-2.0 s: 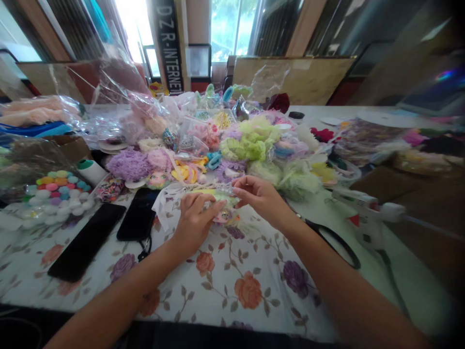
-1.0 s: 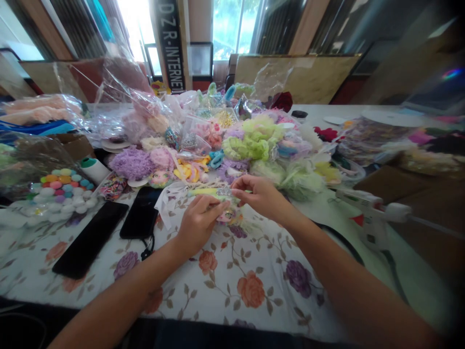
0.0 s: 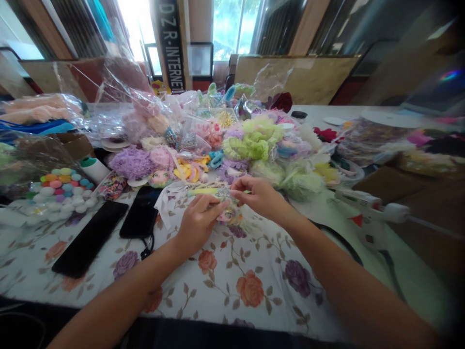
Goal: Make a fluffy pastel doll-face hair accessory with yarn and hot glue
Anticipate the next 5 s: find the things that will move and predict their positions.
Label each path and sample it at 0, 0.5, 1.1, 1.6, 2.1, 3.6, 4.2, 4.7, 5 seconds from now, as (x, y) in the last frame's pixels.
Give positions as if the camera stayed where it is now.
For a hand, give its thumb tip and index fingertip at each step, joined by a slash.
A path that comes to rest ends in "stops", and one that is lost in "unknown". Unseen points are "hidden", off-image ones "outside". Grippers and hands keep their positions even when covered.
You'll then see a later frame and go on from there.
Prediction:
left hand: (219, 210)/(232, 203) (218, 210)/(232, 203) (224, 209)/(224, 188) (224, 209)/(225, 190) (222, 208)/(224, 192) (223, 209)/(224, 195) (224, 211)/(222, 190) (221, 186)/(222, 184) (239, 197)/(232, 199)
right hand: (230, 191)/(234, 196) (230, 192)/(234, 197) (231, 193)/(236, 198) (232, 194)/(235, 200) (231, 194)/(234, 201) (231, 196)/(234, 203) (225, 220)/(231, 195) (230, 218)/(229, 207) (232, 224)/(232, 212)

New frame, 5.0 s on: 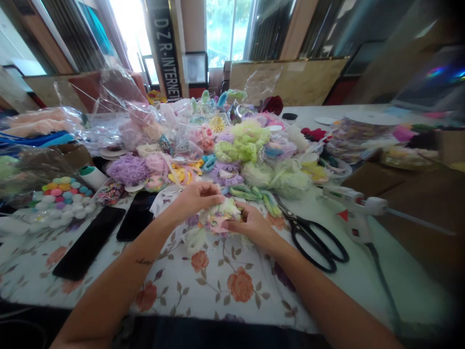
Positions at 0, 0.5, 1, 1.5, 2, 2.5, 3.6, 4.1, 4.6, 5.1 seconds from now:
large black smartphone: (90, 242) (90, 242) (90, 242) (90, 242) (90, 242) (90, 242) (90, 242) (90, 242) (92, 230) (200, 221)
left hand: (226, 197)/(221, 200) (225, 203)/(219, 206) (223, 206)/(219, 209) (216, 185)/(219, 198) (223, 202)/(218, 207) (224, 202)/(217, 207) (178, 194)/(169, 177) unknown
right hand: (221, 223)/(222, 212) (221, 224)/(226, 217) (220, 226)/(228, 221) (220, 225)/(222, 214) (221, 224)/(224, 216) (221, 223)/(228, 218) (223, 216)/(224, 207) (224, 210)/(229, 197) (241, 201)/(238, 196) (217, 219)/(206, 207)

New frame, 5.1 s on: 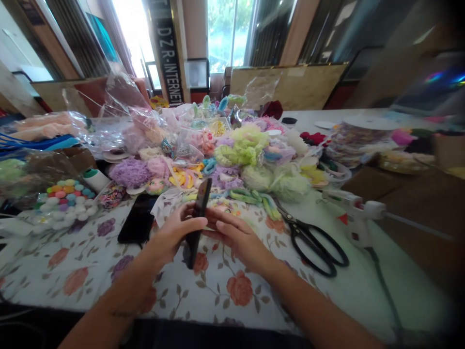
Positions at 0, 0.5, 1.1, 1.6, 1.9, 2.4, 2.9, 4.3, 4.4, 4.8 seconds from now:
large black smartphone: (199, 223) (212, 222) (213, 227) (211, 204) (213, 207) (216, 208) (219, 213) (216, 222) stops
black phone with lanyard: (138, 219) (138, 219) (138, 219) (138, 219) (138, 219) (138, 219) (138, 219) (138, 219) (145, 209) (139, 218)
left hand: (208, 216)/(204, 206) (202, 203)/(210, 200) (204, 214)/(210, 204) (203, 200)/(206, 188) (204, 203)/(208, 189) (205, 204)/(209, 190) (208, 208)/(213, 194) (184, 198)/(188, 192) (160, 201)/(150, 184) (147, 230)/(122, 208)
right hand: (216, 221)/(205, 210) (227, 212)/(216, 208) (231, 220)/(219, 210) (214, 248)/(206, 212) (217, 219)/(209, 218) (230, 207)/(213, 207) (226, 222)/(221, 201) (235, 212)/(213, 207) (236, 209)/(215, 205) (235, 208)/(214, 204)

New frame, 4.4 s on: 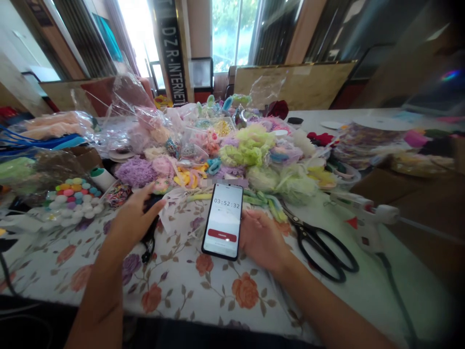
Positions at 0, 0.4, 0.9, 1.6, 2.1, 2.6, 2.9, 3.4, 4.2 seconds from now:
doll head with pale green yarn hair: hidden hidden hidden hidden hidden (219, 218) (219, 218) (219, 218) (228, 214)
large black smartphone: (223, 221) (222, 220) (221, 221) (220, 222) (196, 238) (108, 232) (120, 225) stops
black phone with lanyard: (150, 209) (143, 218) (158, 212) stops
left hand: (165, 201)/(155, 184) (152, 230)/(127, 207) (164, 225)/(146, 198) (207, 210)/(214, 207) (185, 223)/(192, 214) (101, 219)/(108, 221) (113, 214)/(119, 214) unknown
right hand: (242, 211)/(221, 207) (241, 210)/(220, 205) (240, 211)/(218, 207) (247, 209)/(220, 204) (243, 225)/(208, 220) (243, 210)/(228, 208) (243, 212)/(229, 210) (246, 209)/(234, 207) (232, 226)/(242, 210)

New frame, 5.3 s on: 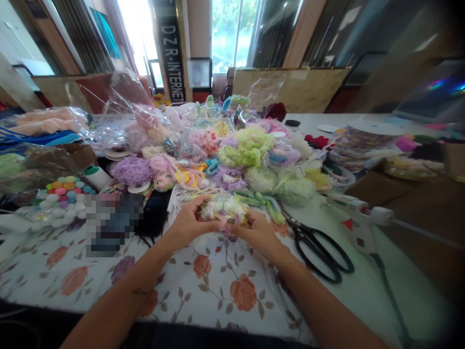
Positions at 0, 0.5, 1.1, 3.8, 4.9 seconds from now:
doll head with pale green yarn hair: (224, 212) (220, 222) (213, 216) stops
left hand: (224, 222)/(218, 199) (220, 207)/(221, 199) (210, 220)/(207, 204) (205, 204)/(200, 196) (223, 206)/(221, 208)
right hand: (224, 225)/(225, 217) (221, 230)/(226, 226) (221, 228)/(217, 217) unknown

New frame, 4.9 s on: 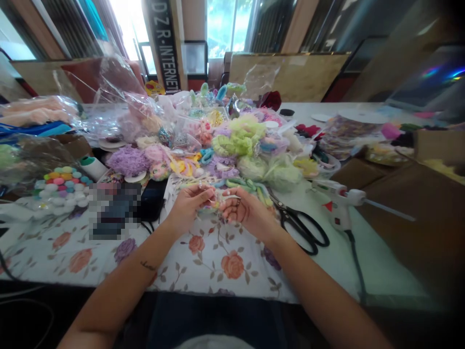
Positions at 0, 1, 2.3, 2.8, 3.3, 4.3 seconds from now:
small pink ribbon piece: (222, 198) (216, 214) hidden (250, 218) (216, 198) (219, 205)
left hand: (215, 191)/(213, 193) (220, 219)/(212, 222) unknown
right hand: (232, 190)/(225, 195) (217, 216)/(222, 221) unknown

